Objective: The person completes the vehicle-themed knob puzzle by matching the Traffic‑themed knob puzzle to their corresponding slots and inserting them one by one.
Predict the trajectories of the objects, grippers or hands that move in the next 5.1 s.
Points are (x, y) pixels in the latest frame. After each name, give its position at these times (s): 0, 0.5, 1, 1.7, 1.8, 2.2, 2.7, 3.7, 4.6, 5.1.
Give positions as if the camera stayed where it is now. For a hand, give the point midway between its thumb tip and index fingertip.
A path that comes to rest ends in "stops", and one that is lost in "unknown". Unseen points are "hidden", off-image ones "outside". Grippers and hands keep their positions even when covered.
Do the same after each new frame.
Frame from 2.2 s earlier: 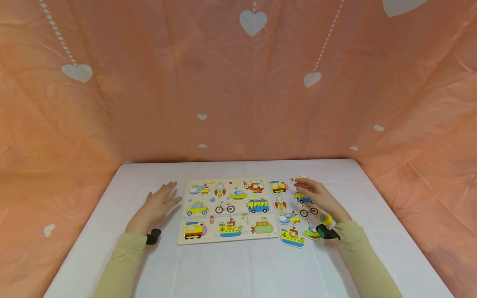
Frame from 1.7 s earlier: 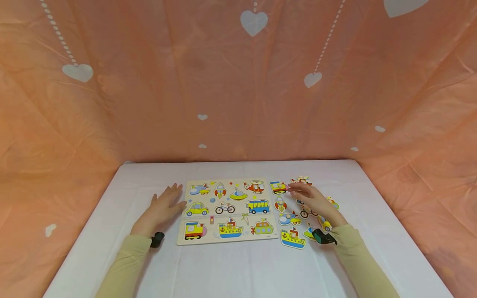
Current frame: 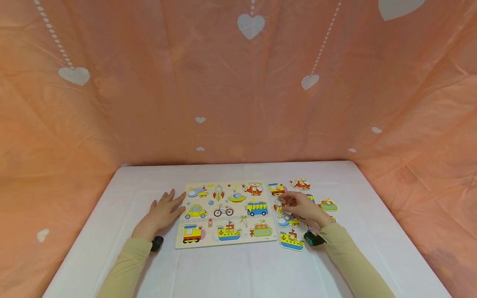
rocket puzzle piece: (278, 206) (278, 206) (278, 206) (278, 206) (278, 206) (278, 206) (278, 207) (278, 206) (256, 197) (243, 196)
right hand: (277, 205) (277, 206) (277, 206) (276, 206) (276, 206) (276, 206) (276, 206) (275, 204) (254, 194) (241, 193)

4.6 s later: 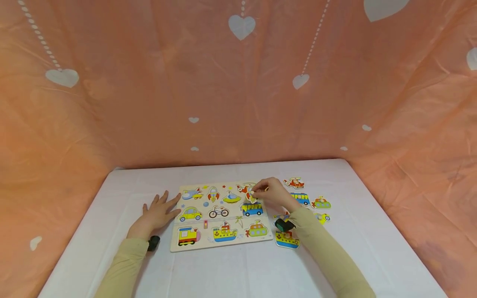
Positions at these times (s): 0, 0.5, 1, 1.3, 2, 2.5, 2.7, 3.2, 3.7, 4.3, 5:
rocket puzzle piece: (251, 196) (238, 196) (226, 196) (222, 195) (214, 196) stops
right hand: (249, 194) (237, 193) (225, 193) (220, 192) (213, 193) (210, 194) (209, 195) (209, 194) (216, 190) (232, 186) (252, 183)

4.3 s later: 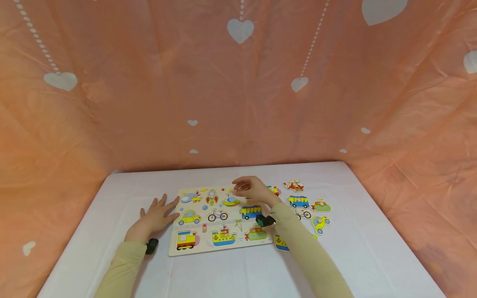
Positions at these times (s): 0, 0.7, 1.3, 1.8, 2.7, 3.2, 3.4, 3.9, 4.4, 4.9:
right hand: (231, 189) (251, 186) (264, 186) (271, 189) stops

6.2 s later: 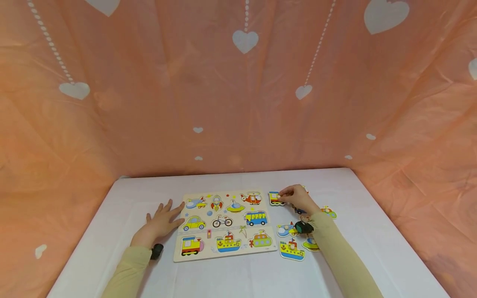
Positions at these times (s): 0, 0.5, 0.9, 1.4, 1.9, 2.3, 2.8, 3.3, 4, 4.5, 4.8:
train puzzle piece: (277, 198) (272, 199) (266, 199) (257, 202) (247, 204) (241, 205) (234, 208) (223, 211) (204, 229) (196, 239) (193, 243)
right hand: (275, 198) (271, 198) (265, 199) (257, 202) (246, 204) (239, 206) (233, 208) (222, 211) (202, 228) (195, 238) (191, 242)

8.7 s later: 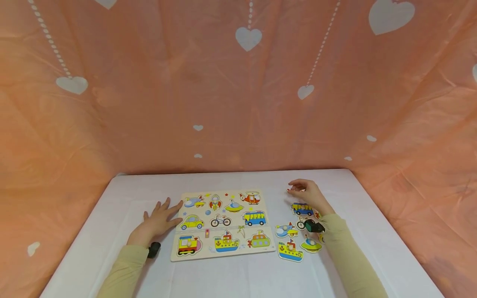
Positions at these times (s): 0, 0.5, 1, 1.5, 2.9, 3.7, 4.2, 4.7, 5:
red helicopter puzzle piece: (297, 191) (297, 191) (297, 191) (297, 191) (296, 192) (287, 191) (281, 190) (272, 191) (265, 192)
right hand: (286, 189) (293, 189) (296, 191) (296, 192) (295, 192) (286, 191) (280, 191) (271, 191) (265, 192)

